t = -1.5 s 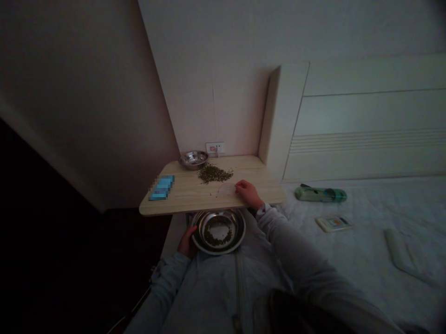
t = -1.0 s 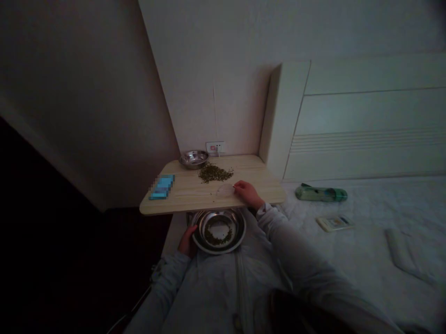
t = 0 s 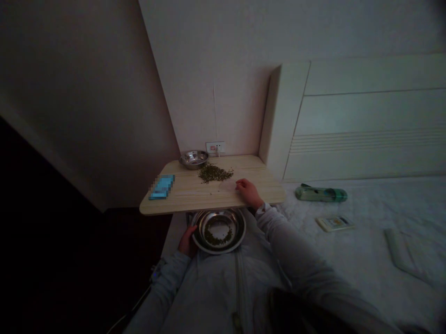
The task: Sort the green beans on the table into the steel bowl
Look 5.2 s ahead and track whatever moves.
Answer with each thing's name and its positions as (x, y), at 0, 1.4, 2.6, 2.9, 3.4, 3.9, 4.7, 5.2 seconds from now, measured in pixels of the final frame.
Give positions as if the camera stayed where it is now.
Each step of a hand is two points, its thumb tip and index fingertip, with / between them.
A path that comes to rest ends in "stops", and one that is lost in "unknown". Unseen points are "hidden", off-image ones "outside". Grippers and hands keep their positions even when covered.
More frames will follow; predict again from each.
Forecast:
clear plastic scraper: (228, 186) (227, 190) (227, 192) (227, 192) (226, 192) stops
right hand: (239, 186)/(236, 184) (237, 187)/(235, 188) (236, 188)/(235, 190) (237, 187)/(235, 189) (236, 188)/(235, 190) (237, 188)/(235, 191) (234, 193)/(233, 195) (234, 192)/(232, 193)

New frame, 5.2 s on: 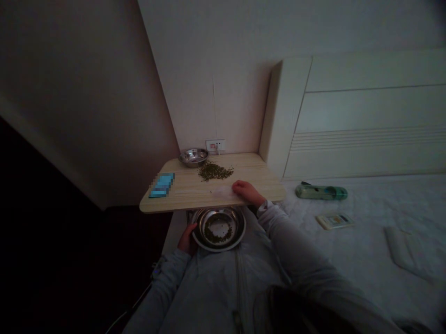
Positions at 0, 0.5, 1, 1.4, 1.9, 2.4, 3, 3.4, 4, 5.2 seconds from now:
clear plastic scraper: (223, 191) (220, 189) (221, 188) (220, 188) (220, 187) (218, 192) (225, 185) (237, 177) (240, 184) (239, 167)
right hand: (234, 190)/(232, 191) (231, 189)/(229, 189) (232, 189)/(230, 189) (231, 189)/(229, 188) (231, 186)/(230, 188) (227, 194)/(228, 195) (235, 189)/(236, 189) (246, 181)/(247, 182) (249, 186)/(250, 186) (247, 170)/(247, 170)

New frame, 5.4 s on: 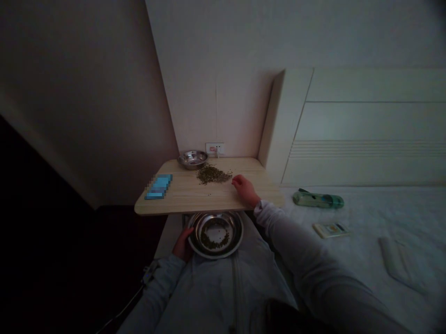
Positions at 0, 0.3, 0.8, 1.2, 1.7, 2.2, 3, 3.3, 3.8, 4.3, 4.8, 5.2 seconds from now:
clear plastic scraper: (225, 177) (222, 182) (217, 189) (216, 190) (216, 195) (216, 200) (206, 192) (221, 188) (232, 185) (234, 183) (238, 182) (243, 178)
right hand: (234, 182)/(233, 182) (230, 185)/(229, 184) (228, 187)/(226, 186) (227, 188)/(225, 188) (226, 192)/(225, 192) (225, 197)/(223, 197) (216, 193)/(217, 194) (229, 190)/(230, 192) (239, 187)/(241, 188) (240, 186)/(242, 187) (244, 186)/(246, 187) (250, 181)/(251, 182)

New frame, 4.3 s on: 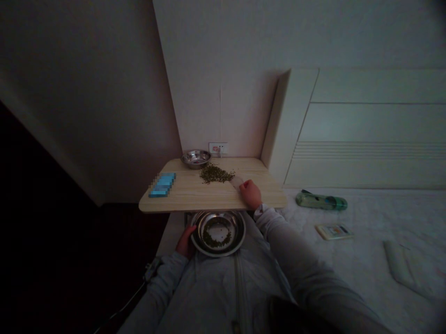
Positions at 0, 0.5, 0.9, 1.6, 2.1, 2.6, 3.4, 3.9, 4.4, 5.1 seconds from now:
clear plastic scraper: (237, 183) (240, 182) (246, 178) (236, 175) (231, 181) (226, 185) (221, 197) (243, 184) (238, 201) (226, 188)
right hand: (242, 186)/(244, 187) (247, 186)/(248, 187) (253, 181)/(254, 182) (245, 180)/(244, 180) (238, 183)/(235, 180) (235, 190)/(232, 188) (232, 200)/(228, 198) (253, 189)/(251, 188) (250, 207)/(247, 205) (235, 187)/(232, 186)

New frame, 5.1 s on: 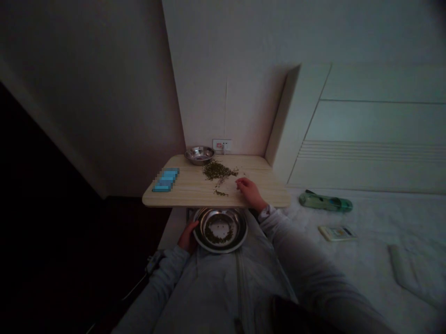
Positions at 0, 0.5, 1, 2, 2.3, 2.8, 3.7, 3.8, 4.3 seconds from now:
right hand: (238, 185)/(235, 184) (238, 185)/(236, 186) (235, 186)/(234, 187) (233, 189)/(231, 190) (233, 188)/(231, 189) (234, 188)/(231, 189) (234, 188)/(232, 188) (234, 188)/(232, 188) (233, 191)/(231, 192)

